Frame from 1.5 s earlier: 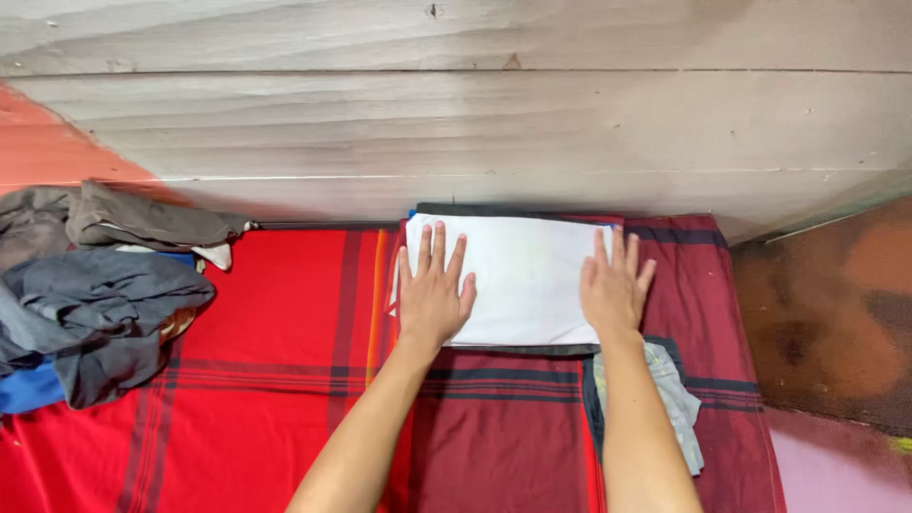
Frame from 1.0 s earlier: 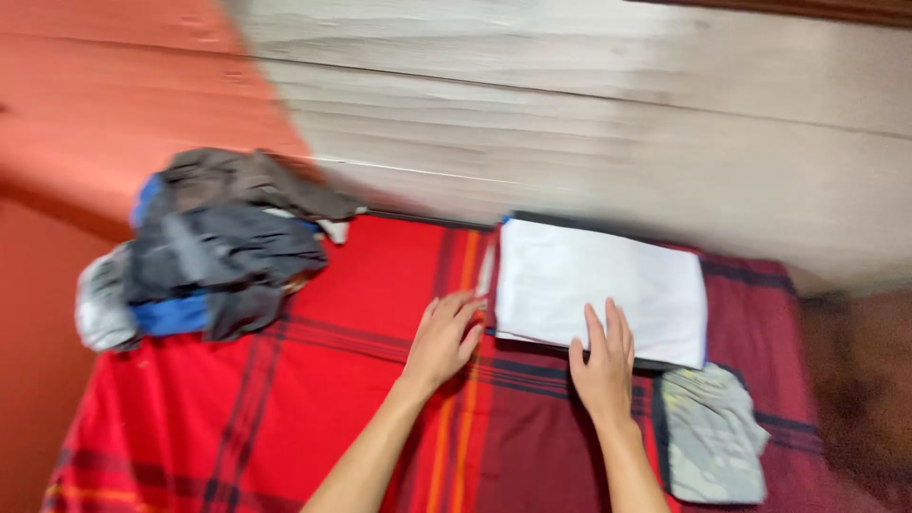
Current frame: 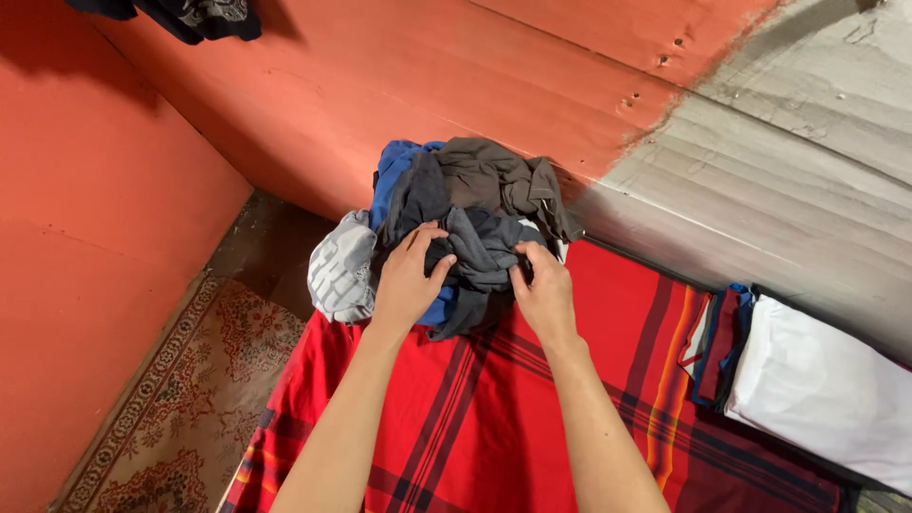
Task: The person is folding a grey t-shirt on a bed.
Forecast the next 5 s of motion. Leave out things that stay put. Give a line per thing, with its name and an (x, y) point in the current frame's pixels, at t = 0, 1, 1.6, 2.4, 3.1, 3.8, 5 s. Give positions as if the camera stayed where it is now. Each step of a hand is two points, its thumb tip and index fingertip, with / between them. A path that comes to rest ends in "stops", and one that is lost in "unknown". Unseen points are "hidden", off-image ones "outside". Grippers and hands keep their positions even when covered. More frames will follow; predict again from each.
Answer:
dark grey printed t-shirt: (470, 254) (672, 366) (598, 494) (605, 487) (637, 480) (600, 431) (562, 440)
left hand: (450, 258)/(442, 234) (480, 287)/(500, 282) (507, 416)/(527, 393) (547, 462)/(547, 446) (567, 376)/(551, 361) (506, 400)/(504, 377) outside/(567, 496)
right hand: (510, 266)/(516, 247) (893, 375)/(864, 384) outside outside (768, 492)/(800, 474) (606, 501)/(616, 498) outside/(693, 495)

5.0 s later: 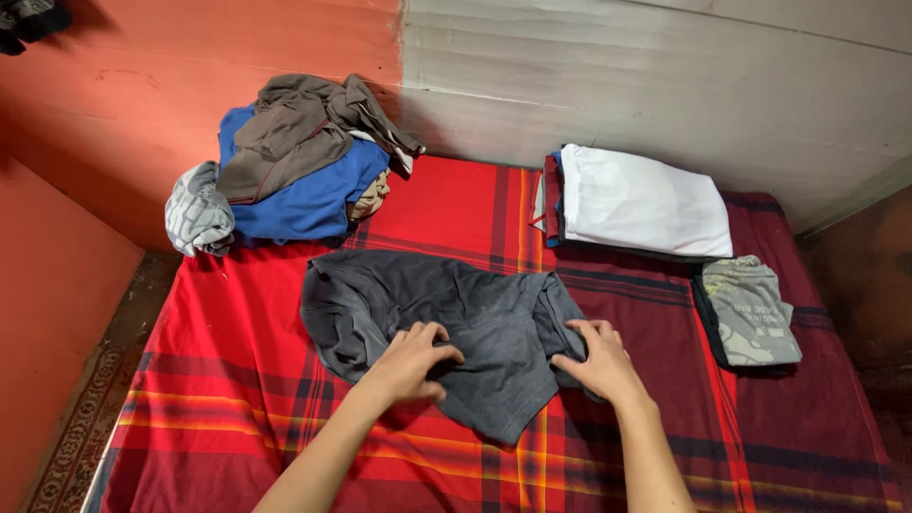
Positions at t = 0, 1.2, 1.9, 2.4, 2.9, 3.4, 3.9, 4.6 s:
dark grey printed t-shirt: (449, 321) (485, 283) (484, 296) (483, 304) (480, 304) (479, 305) (482, 296) (481, 308)
left hand: (438, 396)/(460, 357) (381, 351)/(381, 327) (381, 315)/(363, 286) (342, 317)/(338, 300) (385, 283)/(375, 277) (385, 278)/(375, 273) (387, 288)/(381, 277) (370, 345)/(371, 343)
right hand: (557, 358)/(568, 322) (568, 353)/(564, 325) (606, 350)/(636, 324) (676, 396)/(691, 382) (606, 286)/(612, 270) (656, 240)/(660, 236) (547, 360)/(554, 331) (513, 390)/(516, 379)

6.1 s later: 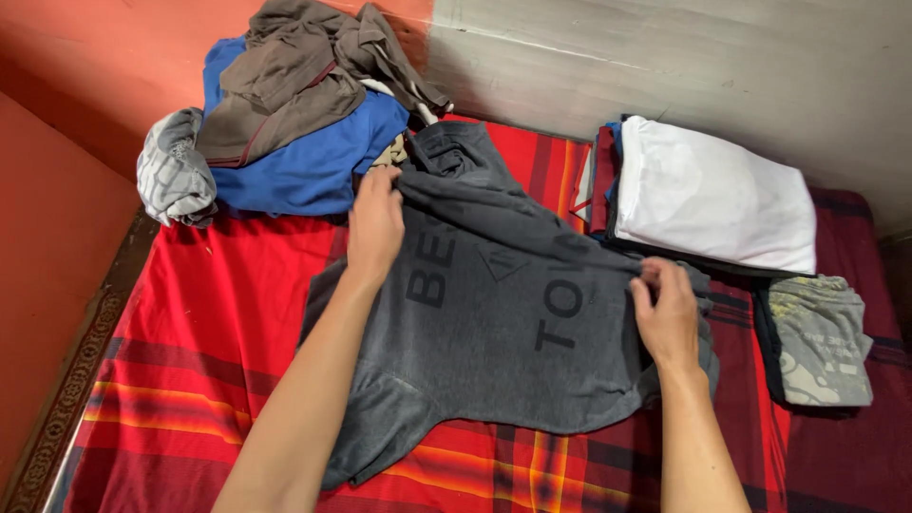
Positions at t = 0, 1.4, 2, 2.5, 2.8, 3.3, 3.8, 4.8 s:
dark grey printed t-shirt: (492, 292) (517, 323) (509, 312) (510, 310) (512, 309) (496, 300) (496, 307) (489, 310)
left hand: (396, 192)/(394, 170) (418, 400)/(413, 392) (430, 374)/(425, 358) (383, 378)/(400, 354) (327, 369)/(351, 339) (356, 341)/(351, 318) (328, 257)/(315, 252) (418, 257)/(407, 218)
right hand: (646, 275)/(652, 262) (664, 459)/(661, 420) (576, 416)/(593, 387) (697, 456)/(681, 425) (733, 452)/(722, 432) (711, 409)/(713, 404) (709, 378)/(728, 367) (665, 310)/(686, 294)

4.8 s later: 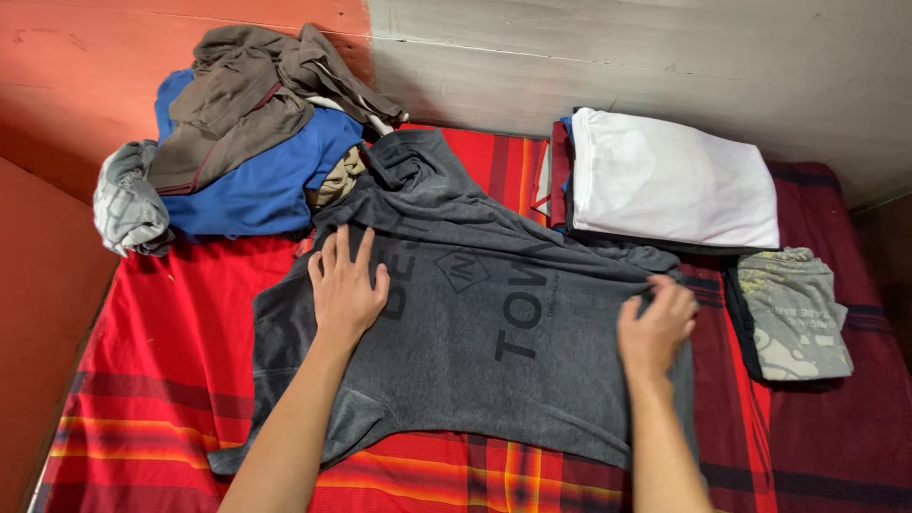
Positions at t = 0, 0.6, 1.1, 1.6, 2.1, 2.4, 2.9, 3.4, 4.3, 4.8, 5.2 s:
dark grey printed t-shirt: (459, 313) (457, 310) (464, 316) (463, 316) (463, 316) (464, 314) (453, 316) (442, 321) (449, 317) (437, 316) (453, 307)
left hand: (383, 267)/(368, 230) (382, 263)/(359, 227) (396, 322)/(374, 278) (477, 435)/(477, 428) (468, 427)/(483, 412) (411, 415)/(436, 390) (274, 339)/(257, 340) (285, 366)/(252, 337) (283, 468)/(289, 440) (294, 364)/(291, 338) (304, 317)/(278, 292)
right hand: (635, 298)/(654, 281) (641, 325)/(676, 298) (648, 392)/(673, 356) (703, 420)/(717, 409) (629, 419)/(652, 381) (611, 423)/(634, 378) (405, 406)/(395, 377) (341, 459)/(337, 417) (405, 420)/(394, 372) (365, 395)/(366, 355) (369, 344)/(397, 316)

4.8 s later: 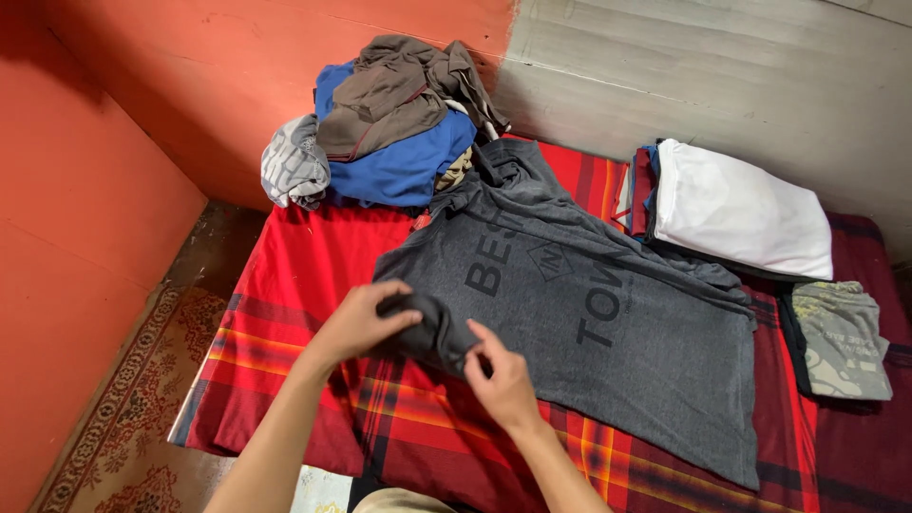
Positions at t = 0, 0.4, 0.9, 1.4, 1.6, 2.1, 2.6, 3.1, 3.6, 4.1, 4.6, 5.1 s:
left hand: (416, 319)/(411, 298) (412, 287)/(390, 263) (401, 308)/(380, 301) (381, 298)/(369, 282) (391, 303)/(382, 283) (404, 288)/(384, 261) (379, 316)/(370, 274) (418, 272)/(402, 251) (407, 264)/(400, 263) (406, 261)/(399, 251) (439, 306)/(432, 270) (516, 378)/(512, 368)
right hand: (469, 357)/(470, 323) (467, 317)/(489, 299) (481, 356)/(494, 356) (483, 370)/(489, 352) (496, 356)/(497, 338) (473, 332)/(497, 318) (496, 308)/(504, 294) (482, 296)/(484, 284) (490, 305)/(490, 283) (486, 310)/(494, 272) (570, 375)/(575, 337) (697, 466)/(705, 453)

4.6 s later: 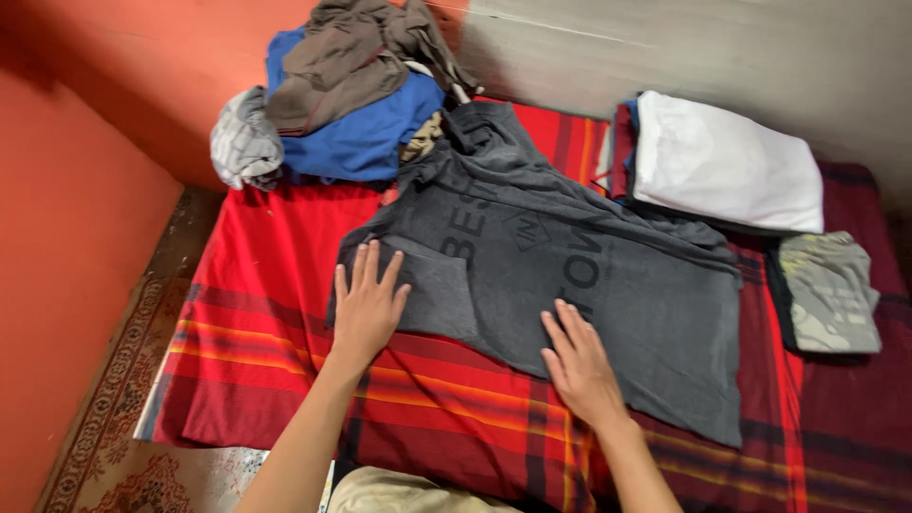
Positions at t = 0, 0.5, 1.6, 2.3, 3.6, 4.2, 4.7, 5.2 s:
left hand: (406, 288)/(396, 251) (489, 357)/(485, 348) (485, 350)/(484, 344) (558, 389)/(559, 357) (578, 380)/(565, 372) (579, 376)/(566, 370) (515, 360)/(503, 347) (488, 336)/(477, 329)
right hand: (545, 351)/(548, 313) (678, 434)/(686, 421) (706, 440)/(712, 434) (710, 440)/(714, 415) (730, 369)/(742, 374) (713, 409)/(720, 406) (718, 405)/(723, 401) (725, 405)/(722, 400)

